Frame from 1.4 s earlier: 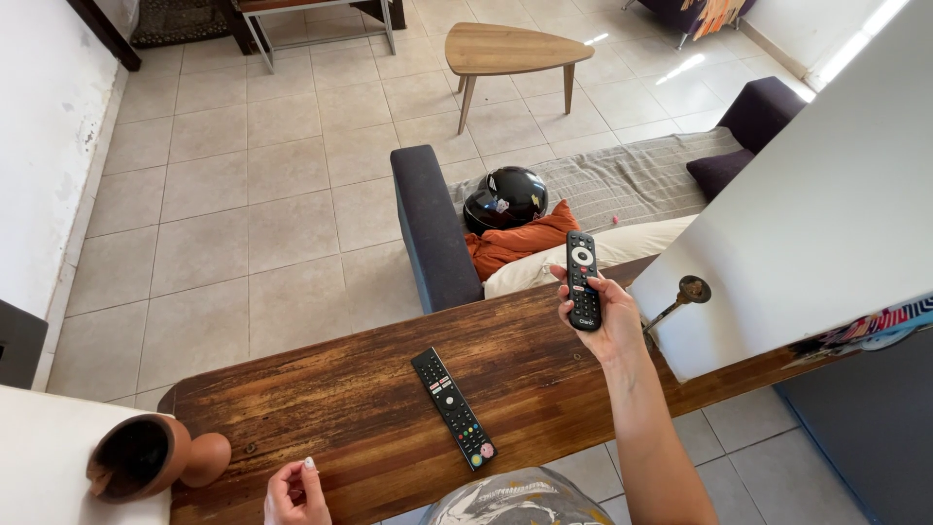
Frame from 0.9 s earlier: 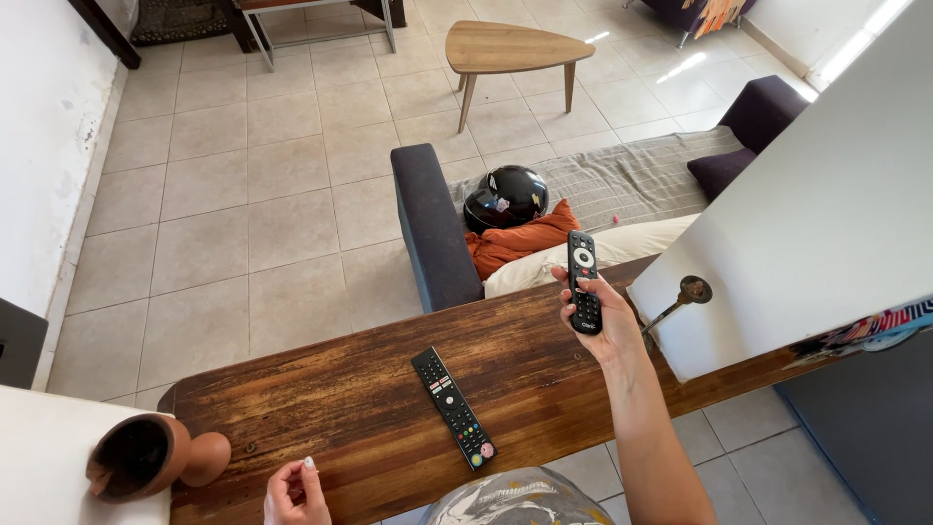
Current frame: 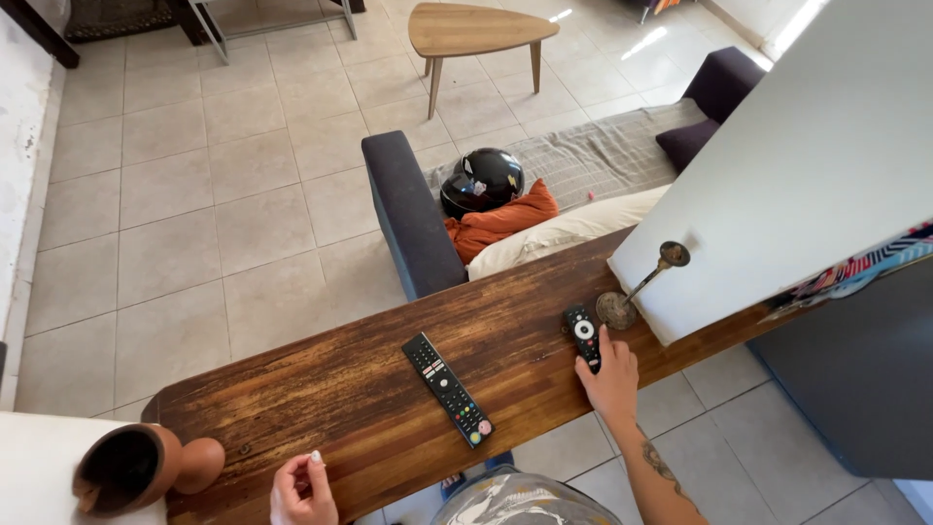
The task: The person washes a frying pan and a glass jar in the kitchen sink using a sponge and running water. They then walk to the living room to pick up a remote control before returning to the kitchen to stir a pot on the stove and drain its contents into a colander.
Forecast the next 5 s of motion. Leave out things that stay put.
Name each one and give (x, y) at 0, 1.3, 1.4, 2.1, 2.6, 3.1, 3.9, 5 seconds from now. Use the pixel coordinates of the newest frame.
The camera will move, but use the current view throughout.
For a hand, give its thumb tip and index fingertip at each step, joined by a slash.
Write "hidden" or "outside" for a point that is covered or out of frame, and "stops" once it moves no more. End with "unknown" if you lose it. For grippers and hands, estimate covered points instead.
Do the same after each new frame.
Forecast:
left hand: (312, 452)/(309, 460) (704, 449)/(689, 441) (727, 456)/(709, 448) outside outside outside unknown
right hand: (580, 357)/(604, 327) outside outside outside outside outside unknown

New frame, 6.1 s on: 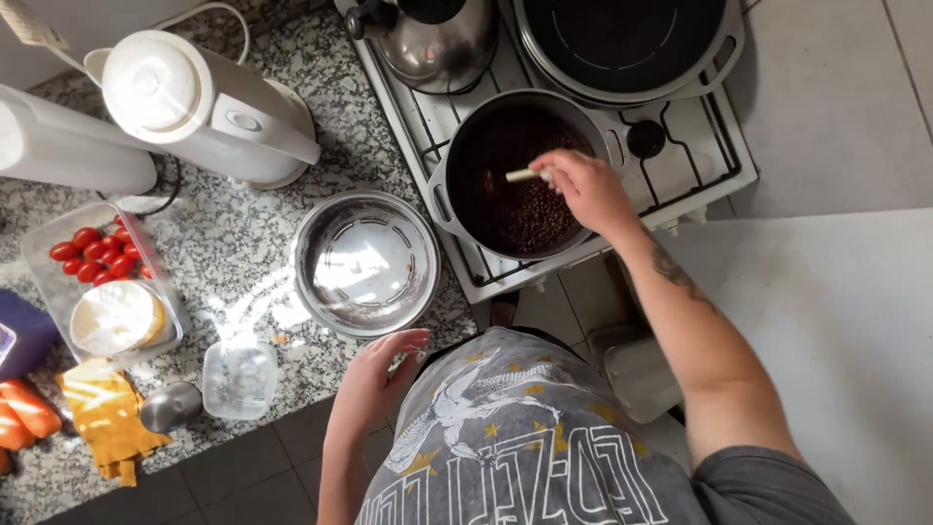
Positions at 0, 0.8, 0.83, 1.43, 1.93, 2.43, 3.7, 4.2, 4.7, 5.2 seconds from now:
metal spoon with cream handle: (519, 175) (563, 159) (562, 166) (570, 203) (548, 200) (560, 223) (527, 166) (535, 238) (577, 167) (524, 163)
left hand: (416, 359)/(426, 339) (406, 360)/(418, 340) (408, 360)/(420, 341) (424, 301)/(429, 293) (434, 289)/(436, 284) (494, 197)/(481, 193) outside (342, 362)/(363, 352) (360, 359)/(381, 352) (366, 368)/(388, 359)
right hand: (555, 173)/(537, 171) (605, 155)/(596, 153) (602, 159)/(594, 158) (618, 192)/(608, 187) (602, 192)/(594, 186) (623, 216)/(614, 208) (552, 170)/(545, 161) (562, 234)/(553, 225) (593, 176)/(585, 170) (546, 167)/(539, 163)

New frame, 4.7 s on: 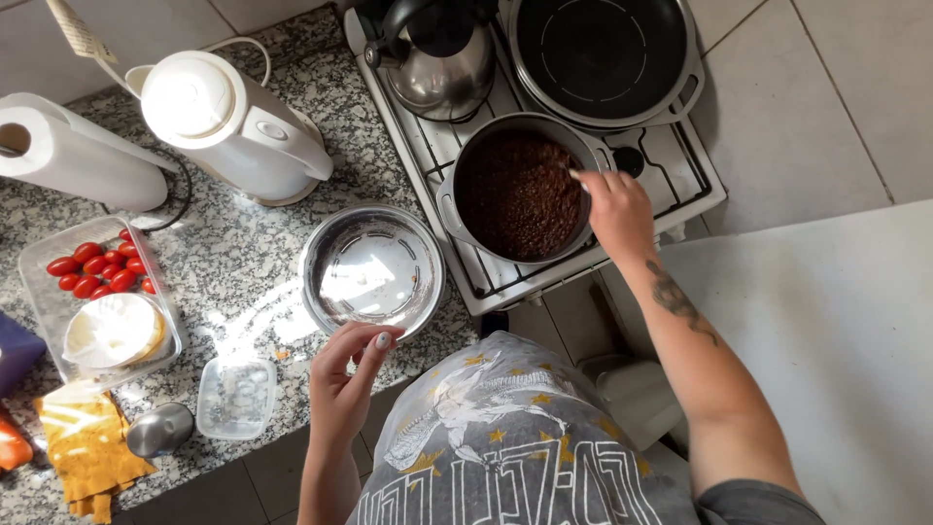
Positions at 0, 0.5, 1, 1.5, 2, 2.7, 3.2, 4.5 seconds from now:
metal spoon with cream handle: (574, 174) (526, 171) (600, 195) (411, 266) (403, 274) stops
yellow cloth: (88, 445) (88, 445) (88, 445) (88, 445) (88, 445) outside (563, 355) (619, 177)
left hand: (385, 337)/(403, 333) (391, 344)/(410, 339) (373, 338)/(385, 334) (377, 398)/(375, 390) (240, 474)/(257, 470) outside (354, 401)/(363, 366) (421, 243)/(423, 215)
right hand: (587, 184)/(580, 179) (545, 177)/(539, 173) (638, 220)/(630, 209) (441, 278)/(438, 268) (433, 284)/(456, 265) (266, 419)/(262, 398) (579, 361)/(599, 343) (605, 150)/(602, 153)

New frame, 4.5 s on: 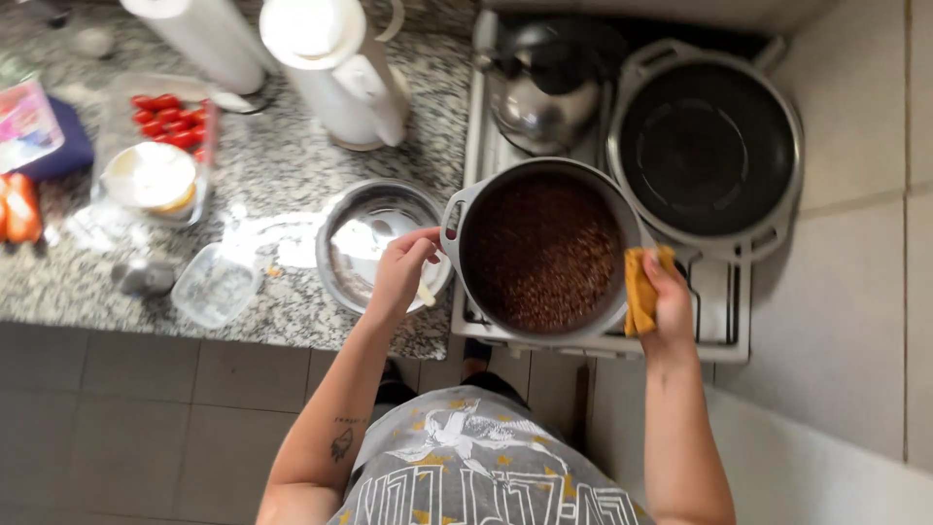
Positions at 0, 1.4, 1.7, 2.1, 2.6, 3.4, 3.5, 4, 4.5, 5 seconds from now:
yellow cloth: (644, 287) outside outside outside outside outside outside outside outside outside
grey two-handled cooking pot: (542, 251) outside outside outside outside outside outside outside outside outside
left hand: (433, 249)/(448, 226) outside outside outside outside outside outside outside outside outside
right hand: (643, 256)/(640, 257) outside outside outside outside outside outside outside outside outside

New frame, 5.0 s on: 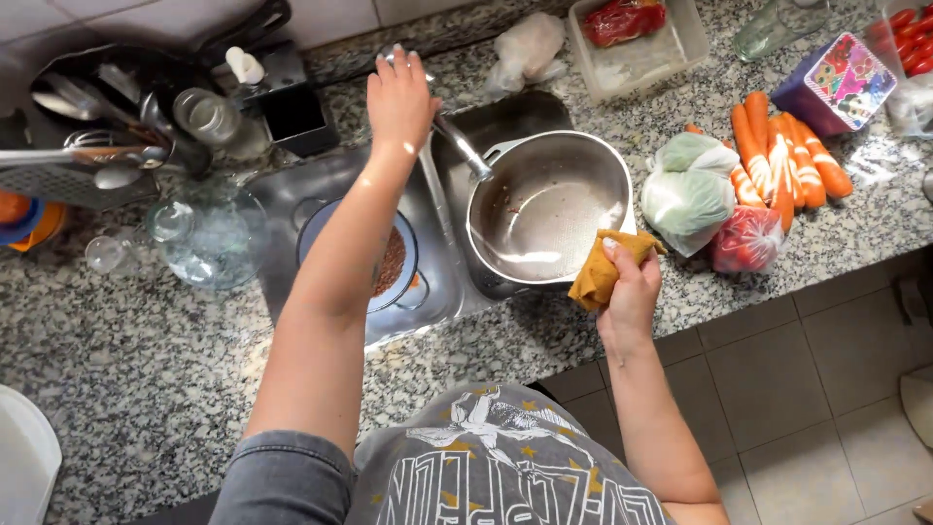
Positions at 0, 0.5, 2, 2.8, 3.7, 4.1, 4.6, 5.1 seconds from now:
yellow cloth: (606, 267) (582, 258) (461, 262) (447, 309) (345, 302) (340, 303) (423, 319) (479, 296)
grey two-handled cooking pot: (550, 209) (508, 215) (372, 234) (377, 278) (321, 291) (325, 296) (375, 265) (402, 235)
chrome swivel faucet: (449, 131) (426, 107) (389, 141) stops
left hand: (433, 99)/(410, 59) (491, 164)/(474, 160) (225, 403)/(248, 399) (183, 436)/(202, 431) (115, 450)/(138, 444) (110, 445)/(131, 439) (115, 455)/(135, 446) (170, 436)/(186, 430)
right hand: (609, 249)/(622, 235) (582, 242)/(590, 226) (453, 253)/(458, 238) (437, 297)/(453, 286) (336, 285)/(345, 289) (330, 291)/(342, 294) (408, 295)/(440, 291) (481, 289)/(481, 269)

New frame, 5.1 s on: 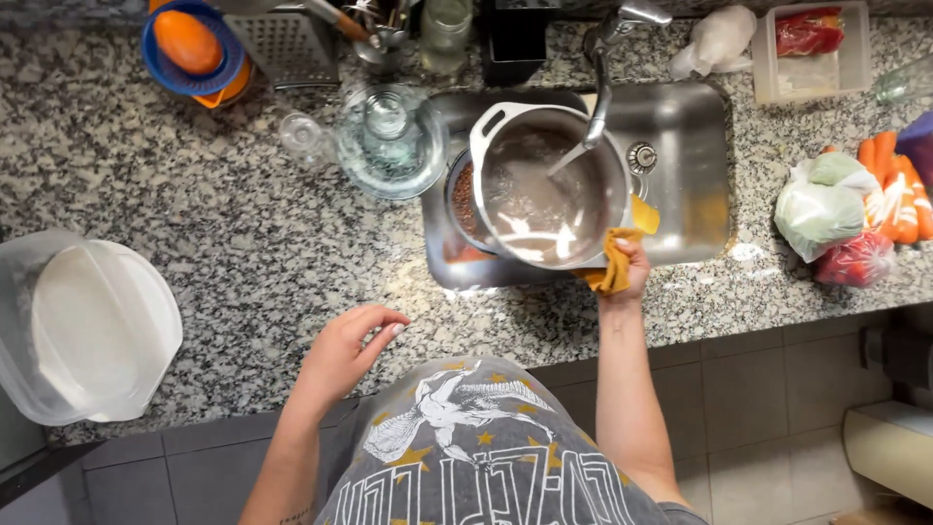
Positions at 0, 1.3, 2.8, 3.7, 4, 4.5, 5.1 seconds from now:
yellow cloth: (615, 260) (670, 275) (535, 205) (630, 280) (673, 285) (677, 269) (678, 269)
grey two-handled cooking pot: (548, 187) (620, 198) (507, 193) (570, 231) (630, 212) (623, 191) (626, 191)
left hand: (398, 326)/(407, 323) (484, 222)/(499, 208) (282, 352)/(306, 336) (323, 365)/(343, 347) (371, 359)/(386, 339) (422, 356)/(432, 338) (424, 357)/(436, 337)
right hand: (620, 253)/(623, 235) (678, 265)/(687, 247) (510, 210)/(526, 216) (634, 257)/(646, 255) (685, 270)/(685, 269) (684, 261)/(689, 251) (685, 259)/(693, 247)

